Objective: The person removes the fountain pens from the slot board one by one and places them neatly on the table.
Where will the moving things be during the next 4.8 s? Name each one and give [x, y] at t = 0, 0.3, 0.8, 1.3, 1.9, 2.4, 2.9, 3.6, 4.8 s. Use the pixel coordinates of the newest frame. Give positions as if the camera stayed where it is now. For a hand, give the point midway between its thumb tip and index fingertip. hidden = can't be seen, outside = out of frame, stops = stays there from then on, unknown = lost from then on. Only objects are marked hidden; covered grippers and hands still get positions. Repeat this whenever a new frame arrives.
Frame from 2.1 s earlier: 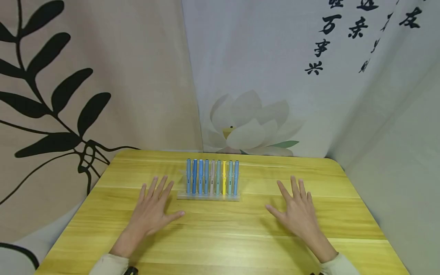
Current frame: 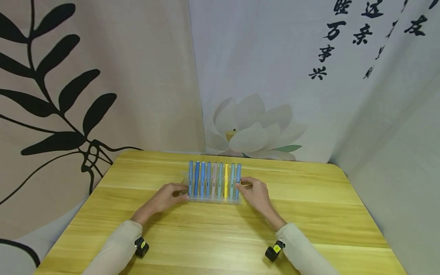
light blue fountain pen: [239, 181] [238, 181] [238, 181] [239, 181] [244, 177] [251, 179] [257, 184] [265, 193] [267, 203]
right hand: [234, 182] [232, 182] [232, 182] [233, 180] [238, 175] [244, 177] [252, 180] [260, 189] [261, 199]

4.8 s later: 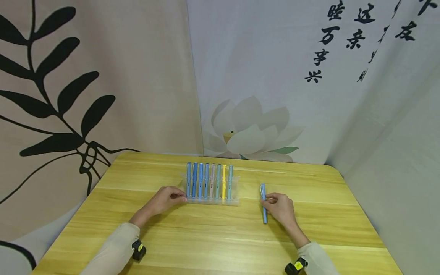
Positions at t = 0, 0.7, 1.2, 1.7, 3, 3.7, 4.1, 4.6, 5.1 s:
gray-blue fountain pen: [230, 182] [230, 182] [230, 182] [230, 182] [230, 183] [230, 183] [232, 179] [239, 179] [250, 182]
right hand: [258, 199] [257, 200] [257, 196] [246, 187] [225, 186] [225, 186] [227, 182] [233, 181] [245, 184]

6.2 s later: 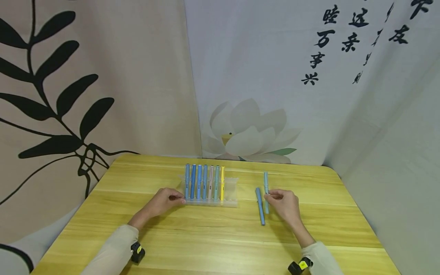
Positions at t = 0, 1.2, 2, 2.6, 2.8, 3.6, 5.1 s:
gray-blue fountain pen: [267, 192] [266, 205] [269, 211] stops
right hand: [262, 194] [261, 205] [260, 198] [242, 188] [235, 187] [218, 188] [220, 183]

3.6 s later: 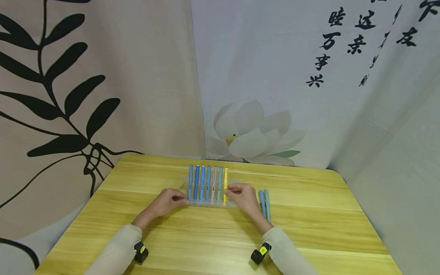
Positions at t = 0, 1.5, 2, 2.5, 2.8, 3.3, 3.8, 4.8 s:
yellow fountain pen: [225, 186] [228, 182] [236, 181] [250, 183] [259, 186] [272, 192] [276, 200] [275, 207]
right hand: [221, 189] [223, 184] [231, 184] [245, 185] [253, 188] [266, 193] [271, 202] [270, 207]

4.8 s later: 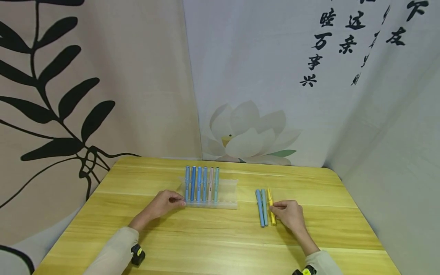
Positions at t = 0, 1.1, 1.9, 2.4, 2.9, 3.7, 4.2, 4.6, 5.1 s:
pale green fountain pen: [217, 186] [217, 186] [217, 186] [217, 186] [217, 186] [217, 186] [218, 181] [222, 180] [235, 182]
right hand: [267, 207] [259, 194] [227, 191] [217, 189] [212, 188] [211, 190] [213, 184] [217, 184] [230, 184]

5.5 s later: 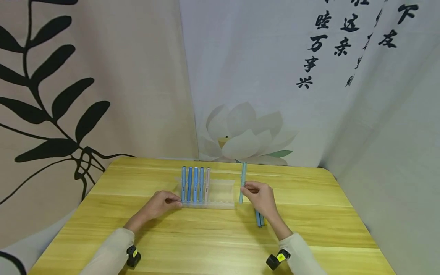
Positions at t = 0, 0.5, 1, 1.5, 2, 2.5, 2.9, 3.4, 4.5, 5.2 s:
pale green fountain pen: [243, 183] [258, 188] [269, 193] [277, 199] [277, 205] [276, 209] stops
right hand: [238, 186] [253, 191] [263, 195] [271, 201] [273, 207] [272, 209] [270, 210] [269, 201] [225, 192] [206, 193]

